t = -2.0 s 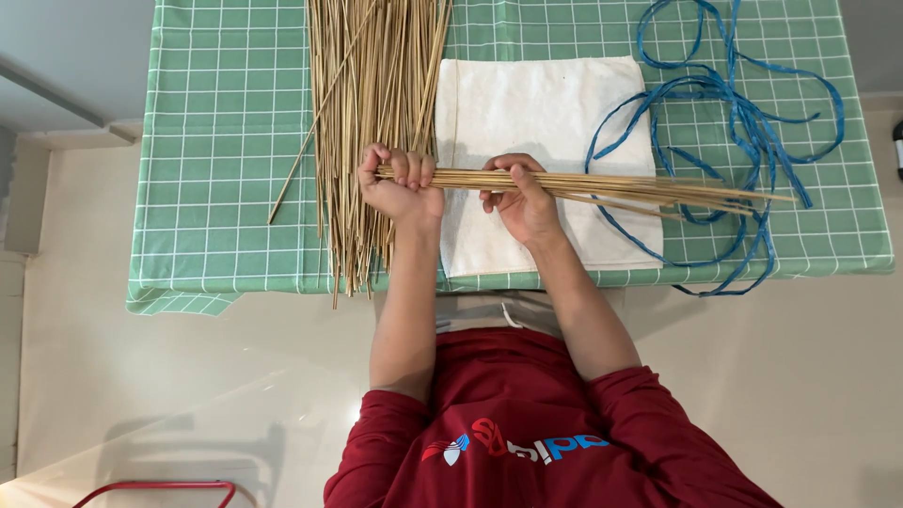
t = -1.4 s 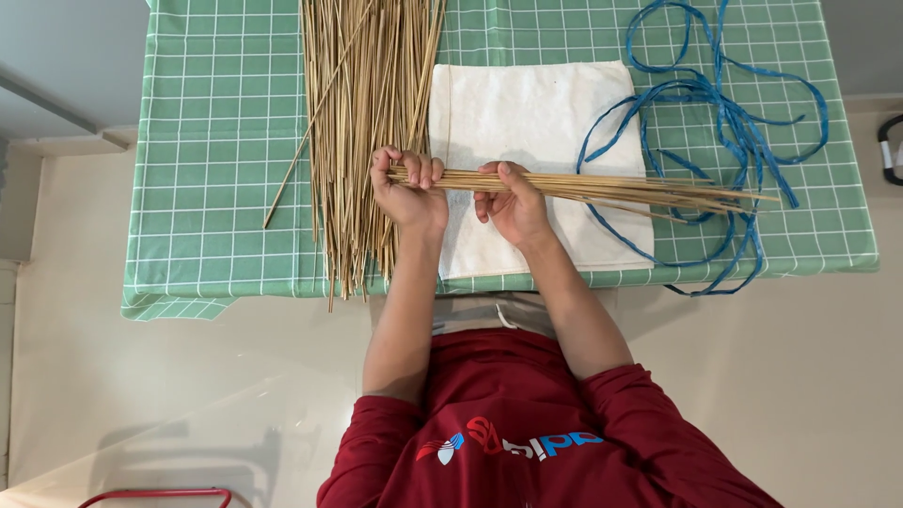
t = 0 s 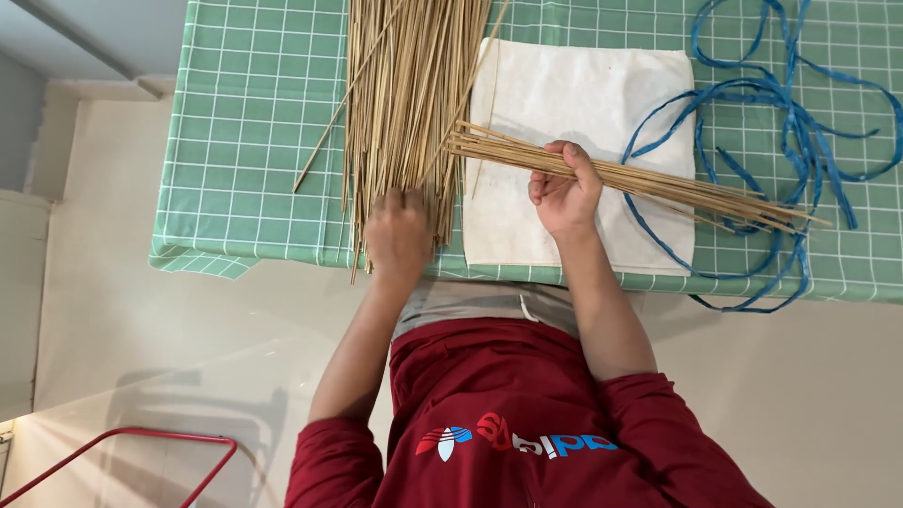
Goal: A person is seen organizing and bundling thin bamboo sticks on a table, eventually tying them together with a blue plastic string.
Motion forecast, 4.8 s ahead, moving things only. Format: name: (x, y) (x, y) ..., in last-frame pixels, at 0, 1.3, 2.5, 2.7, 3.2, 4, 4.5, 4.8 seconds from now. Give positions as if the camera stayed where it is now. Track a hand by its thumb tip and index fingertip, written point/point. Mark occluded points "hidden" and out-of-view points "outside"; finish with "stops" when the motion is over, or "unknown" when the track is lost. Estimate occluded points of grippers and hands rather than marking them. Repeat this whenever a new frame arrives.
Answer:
single bamboo stick: (463, 99) (690, 157) hidden hidden hidden hidden hidden hidden
left hand: (413, 211)/(411, 200) (461, 161)/(460, 158) (464, 142)/(433, 104) (436, 119)/(459, 144) (415, 124)/(450, 162) (431, 137)/(443, 157) stops
right hand: (570, 150)/(553, 147) (528, 170)/(513, 159) (554, 151)/(535, 155) (552, 153)/(533, 156) (544, 161)/(527, 166) (546, 161)/(523, 165) (555, 161)/(530, 176) (557, 156)/(529, 176)

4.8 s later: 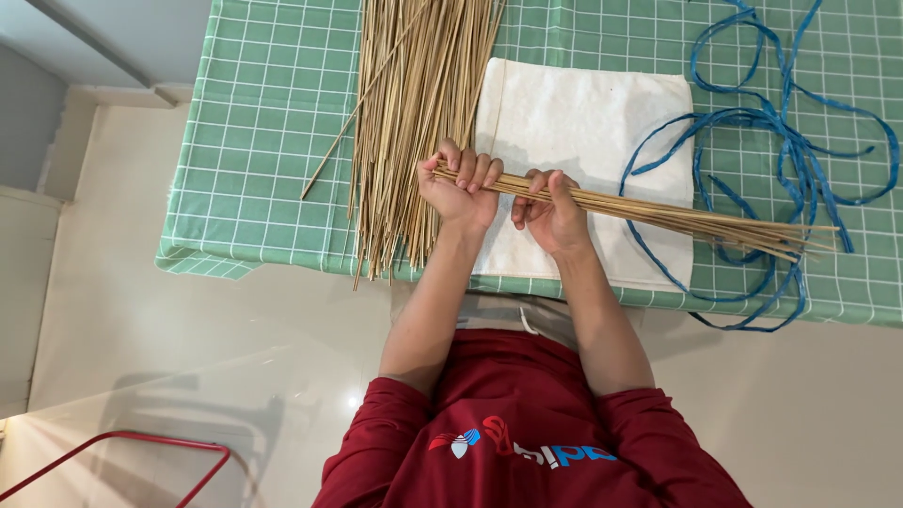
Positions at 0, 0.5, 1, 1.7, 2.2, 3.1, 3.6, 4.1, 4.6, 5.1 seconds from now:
bundle of thin bamboo sticks: (621, 206) (622, 208) (622, 204) (627, 200) (628, 199) (633, 192) stops
single bamboo stick: hidden hidden hidden hidden hidden (501, 88) (501, 88) (504, 84) (474, 47) (639, 148)
left hand: (434, 154)/(450, 172) (431, 139)/(451, 157) (439, 148)/(450, 156) (424, 141)/(431, 136) (442, 139)/(449, 140) (443, 131)/(444, 149) (455, 115)/(458, 113) (476, 147)/(459, 135) (448, 77)/(459, 80) (534, 172)/(538, 169)
right hand: (557, 173)/(531, 192) (557, 172)/(527, 184) (558, 169)/(530, 185) (575, 166)/(545, 185) (560, 171)/(534, 192) (547, 176)/(531, 199) (545, 175)/(530, 199) (551, 176)/(531, 199) (552, 177)/(531, 200) (542, 175)/(525, 188)

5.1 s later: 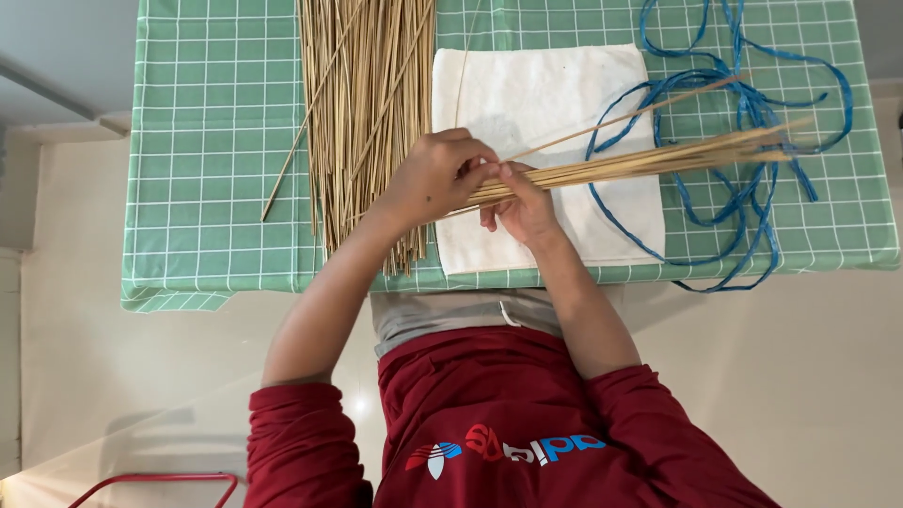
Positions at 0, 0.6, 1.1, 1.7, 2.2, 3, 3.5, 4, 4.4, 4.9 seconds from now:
bundle of thin bamboo sticks: (600, 169) (597, 173) (600, 167) (591, 176) (588, 182) (581, 194) (606, 203) (609, 205) (599, 205) (597, 202)
single bamboo stick: (593, 130) (560, 177) hidden hidden hidden hidden hidden hidden hidden hidden
left hand: (490, 168)/(494, 165) (488, 184)/(491, 179) (472, 194)/(495, 180) (350, 187)/(361, 173) (393, 166)/(395, 161) (369, 149)/(422, 173) (392, 146)/(419, 172) (393, 147)/(419, 170) (392, 148)/(417, 172) (391, 154)/(415, 177)
right hand: (502, 168)/(487, 183) (485, 187)/(478, 191) (485, 192)/(469, 164) (524, 161)/(495, 163) (517, 162)/(500, 165) (515, 167)/(496, 168) (500, 170)/(485, 171) stops

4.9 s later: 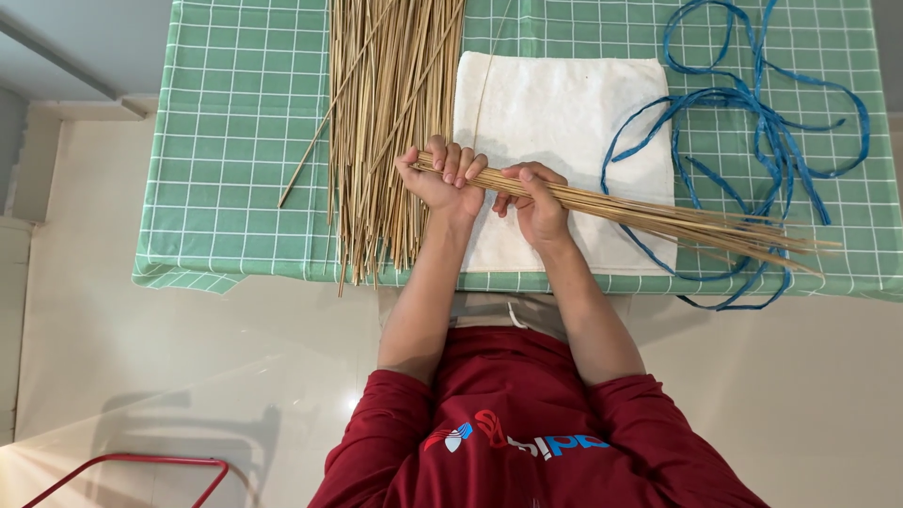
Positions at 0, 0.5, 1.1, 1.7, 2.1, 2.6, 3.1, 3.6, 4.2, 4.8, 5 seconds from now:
bundle of thin bamboo sticks: (614, 207) (608, 200) (614, 208) (615, 199) (617, 196) (671, 204) (674, 201) (675, 204) (668, 193) (667, 189) (664, 187)
single bamboo stick: hidden hidden hidden hidden hidden hidden hidden (436, 95) (656, 108) (631, 161) (628, 155)
left hand: (414, 147)/(435, 171) (409, 139)/(444, 168) (412, 142)/(438, 167) (414, 151)/(435, 173) (428, 143)/(437, 128) (424, 212)/(423, 205) (415, 187)/(425, 202) (362, 146)/(365, 152) (461, 170)/(465, 166) (466, 162)/(465, 163) (474, 167)/(471, 166)
right hand: (523, 171)/(503, 171) (538, 164)/(511, 168) (528, 171)/(505, 171) (527, 168)/(505, 173) (550, 161)/(528, 168) (589, 159)/(566, 166) (589, 159)/(567, 163) (589, 161)/(569, 164) (572, 168)/(557, 172) stops

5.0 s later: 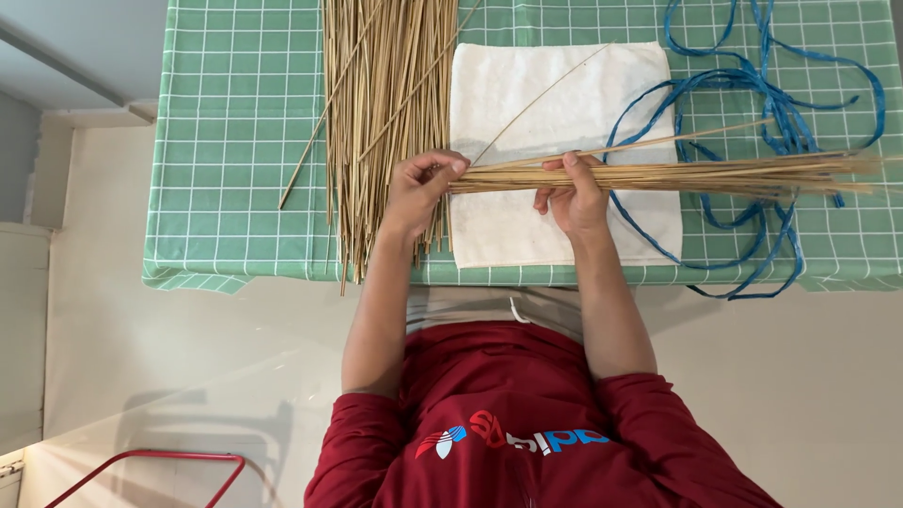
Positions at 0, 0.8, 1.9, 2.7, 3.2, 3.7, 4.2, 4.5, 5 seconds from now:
bundle of thin bamboo sticks: (663, 176) (663, 189) (505, 136) (431, 140) (446, 156) (535, 161) (523, 153) (520, 140) (578, 105)
blue plastic string: (608, 144) (608, 144) (608, 144) (609, 150) (582, 147) (543, 142) (484, 135) (464, 180) (462, 132)
left hand: (467, 163)/(464, 163) (445, 150)/(450, 150) (266, 130)/(309, 169) (170, 260)/(234, 268) (216, 234)/(268, 253) (342, 164)/(374, 193) (347, 137)/(394, 153) (359, 104)/(393, 141) (331, 56)/(373, 102)
right hand: (570, 160)/(552, 168) (562, 162)/(544, 160) (493, 239)/(504, 207) (651, 104)/(665, 132) unknown

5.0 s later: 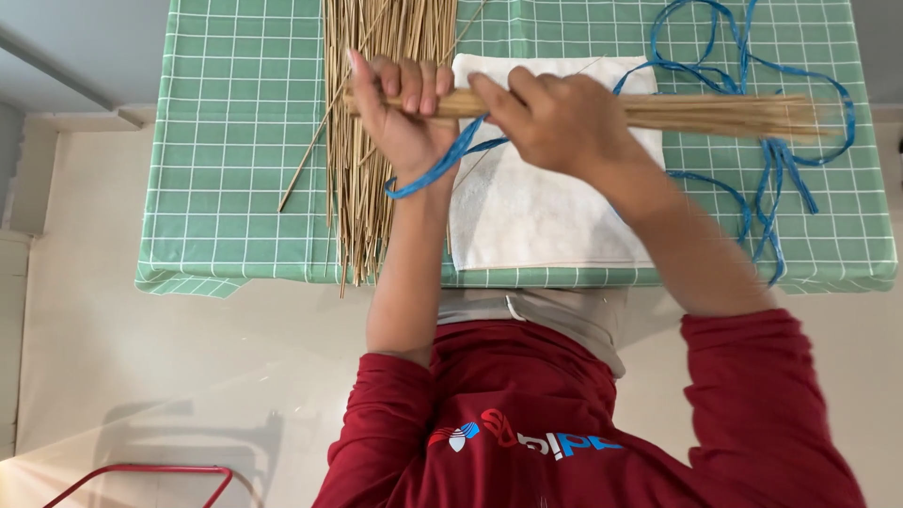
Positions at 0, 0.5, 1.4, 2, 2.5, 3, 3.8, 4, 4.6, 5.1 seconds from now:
bundle of thin bamboo sticks: (586, 109) (660, 104) (639, 152) (576, 172) (575, 170) (584, 162) (620, 123) (624, 121) (613, 124) (641, 137)
blue plastic string: (473, 134) (512, 108) (489, 139) (471, 127) (469, 131) (471, 141) (549, 116) (557, 113) (549, 113) (533, 124)
left hand: (354, 57)/(392, 102) (409, 58)/(452, 58) (505, 141)/(518, 99) (471, 108)/(483, 133) (467, 113)/(477, 143) (471, 121)/(485, 143) (510, 136)/(534, 111) (520, 155)/(537, 162) (520, 160)/(525, 160) (517, 158)/(505, 150)
right hand: (485, 112)/(478, 79) (519, 105)/(554, 73) (531, 152)/(576, 124) (554, 171)/(542, 150) (546, 73)/(555, 14) (532, 158)/(509, 103) (560, 121)/(540, 116) (568, 116)/(553, 119) (533, 125)/(521, 103) (526, 130)/(536, 101)

